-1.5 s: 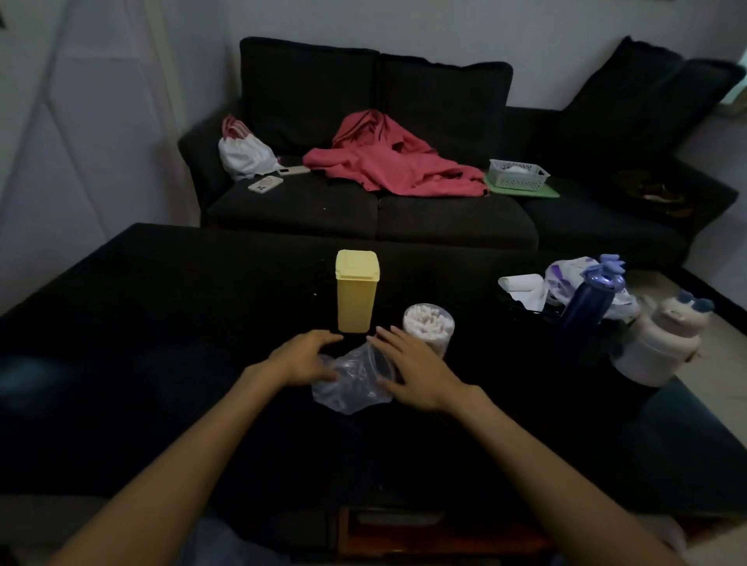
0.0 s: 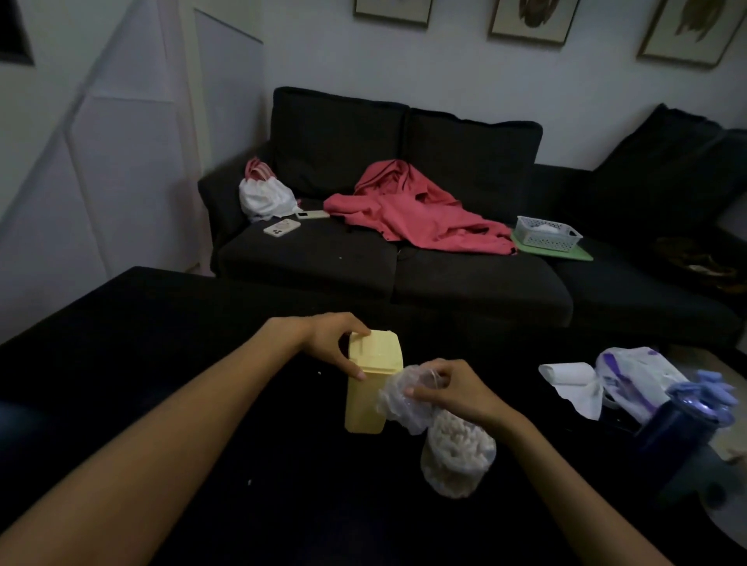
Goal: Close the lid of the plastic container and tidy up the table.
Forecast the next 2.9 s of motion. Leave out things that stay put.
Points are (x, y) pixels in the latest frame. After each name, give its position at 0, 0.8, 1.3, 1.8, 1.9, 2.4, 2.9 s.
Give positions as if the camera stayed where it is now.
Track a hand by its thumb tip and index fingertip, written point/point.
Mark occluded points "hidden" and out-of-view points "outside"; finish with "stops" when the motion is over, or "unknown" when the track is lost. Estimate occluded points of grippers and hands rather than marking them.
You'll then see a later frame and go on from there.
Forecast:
yellow flip-lid plastic container: (370, 383) (371, 405) (372, 402) (368, 406) stops
clear plastic packaging bag: (407, 398) (373, 451) (380, 449) (379, 375) (368, 378) hidden hidden
left hand: (366, 370)/(372, 327) (395, 401)/(383, 363) (386, 318)/(387, 322) (375, 307)/(382, 306) (378, 310)/(385, 308) (378, 321)/(386, 317) (377, 363)/(389, 351)
right hand: (403, 387)/(403, 378) (381, 433)/(376, 431) (384, 433)/(382, 430) (389, 365)/(383, 361) (376, 372)/(369, 366) (373, 383)/(370, 381) (401, 390)/(387, 383)

